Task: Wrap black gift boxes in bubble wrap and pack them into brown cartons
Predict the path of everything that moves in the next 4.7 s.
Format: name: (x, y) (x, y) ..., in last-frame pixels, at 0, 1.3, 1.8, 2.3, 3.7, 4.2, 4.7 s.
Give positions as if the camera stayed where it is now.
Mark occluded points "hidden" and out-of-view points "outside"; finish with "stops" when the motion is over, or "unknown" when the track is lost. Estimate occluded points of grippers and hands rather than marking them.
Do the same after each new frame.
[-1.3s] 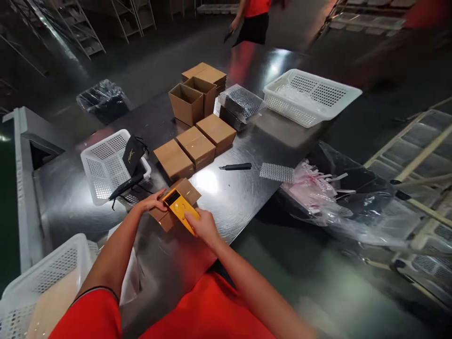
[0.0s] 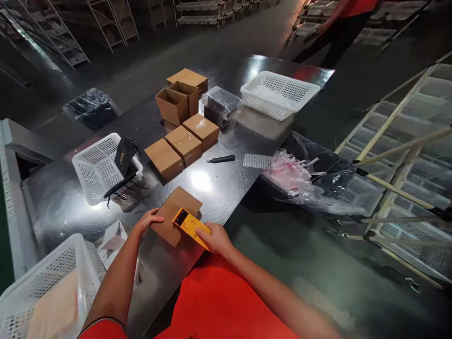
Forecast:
sealed brown carton: (175, 215) hidden hidden hidden (172, 202) (194, 191) (165, 150)
yellow tape dispenser: (192, 228) hidden hidden (244, 174) (259, 150) stops

